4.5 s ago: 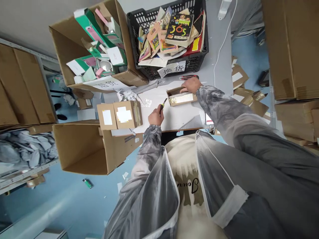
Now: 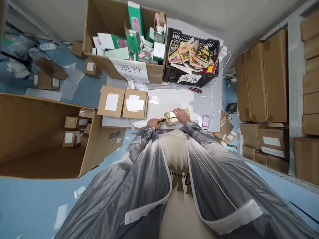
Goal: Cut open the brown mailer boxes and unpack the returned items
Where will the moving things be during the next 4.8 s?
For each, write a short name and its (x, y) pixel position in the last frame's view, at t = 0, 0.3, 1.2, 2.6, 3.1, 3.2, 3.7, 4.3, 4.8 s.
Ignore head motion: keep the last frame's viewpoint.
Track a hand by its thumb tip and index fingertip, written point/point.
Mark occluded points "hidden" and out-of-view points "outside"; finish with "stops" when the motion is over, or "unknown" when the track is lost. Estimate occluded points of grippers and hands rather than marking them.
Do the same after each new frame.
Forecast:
right hand: (175, 116)/(172, 112) (177, 117)/(174, 113) (176, 117)/(175, 112) (179, 115)/(177, 112) (178, 114)/(177, 111) (178, 114)/(177, 112) (177, 115)/(176, 111) (180, 117)/(179, 117) (173, 123)/(177, 119)

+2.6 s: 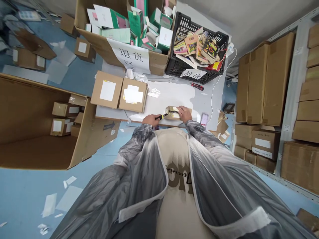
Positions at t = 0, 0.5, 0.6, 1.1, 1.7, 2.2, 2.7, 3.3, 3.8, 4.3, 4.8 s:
black and yellow utility knife: (160, 117) (162, 113) (162, 113) (162, 117) (159, 117) (160, 116) (163, 117) (161, 117) (162, 116) (164, 119) (170, 123)
left hand: (159, 119)/(161, 115) (160, 114)/(162, 110) (161, 115)/(163, 111) (161, 119)/(163, 114) (158, 119)/(160, 114) (160, 118)/(161, 113) (161, 118)/(163, 114) (159, 120)/(160, 114) (164, 119)/(159, 116) (167, 121)/(161, 118) (172, 127)/(167, 123)
right hand: (178, 111)/(176, 108) (178, 110)/(176, 107) (178, 110)/(176, 107) (177, 112)/(176, 107) (179, 113)/(178, 114) (171, 118)/(175, 115) (173, 120)/(176, 116) (175, 118)/(176, 113) (184, 105)/(184, 109) (174, 111)/(169, 104) (171, 105)/(172, 106)

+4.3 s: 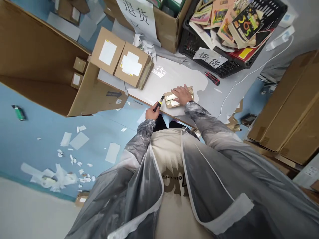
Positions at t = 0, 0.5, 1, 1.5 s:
black and yellow utility knife: (159, 104) (164, 110) (162, 109) (162, 108)
left hand: (160, 106)/(156, 102) (163, 114)/(160, 109) (162, 112)/(159, 107) (162, 111)/(161, 105)
right hand: (173, 99)/(171, 90) (170, 90)/(174, 93) (172, 106)/(174, 105) (177, 109)/(175, 103)

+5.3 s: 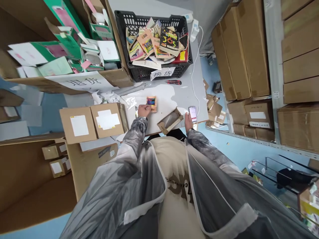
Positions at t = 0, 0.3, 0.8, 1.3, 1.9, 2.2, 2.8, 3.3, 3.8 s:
small orange book: (152, 104) (165, 107) (167, 106) (162, 95) (223, 124) (225, 124) (226, 135) (220, 132) (200, 129)
left hand: (150, 108)/(149, 106) (154, 112)/(155, 107) (162, 113)/(166, 105) (156, 98)/(152, 97) (204, 128)/(199, 123) (210, 127)/(203, 123) (200, 126)/(199, 130) (195, 128)/(192, 130) unknown
right hand: (185, 113)/(186, 111) (174, 115)/(175, 112) (187, 138)/(185, 139) (189, 136)/(186, 137) (207, 120)/(190, 118) (213, 110)/(194, 118) (208, 130)/(193, 123) (208, 123)/(193, 121) (191, 117)/(184, 110)

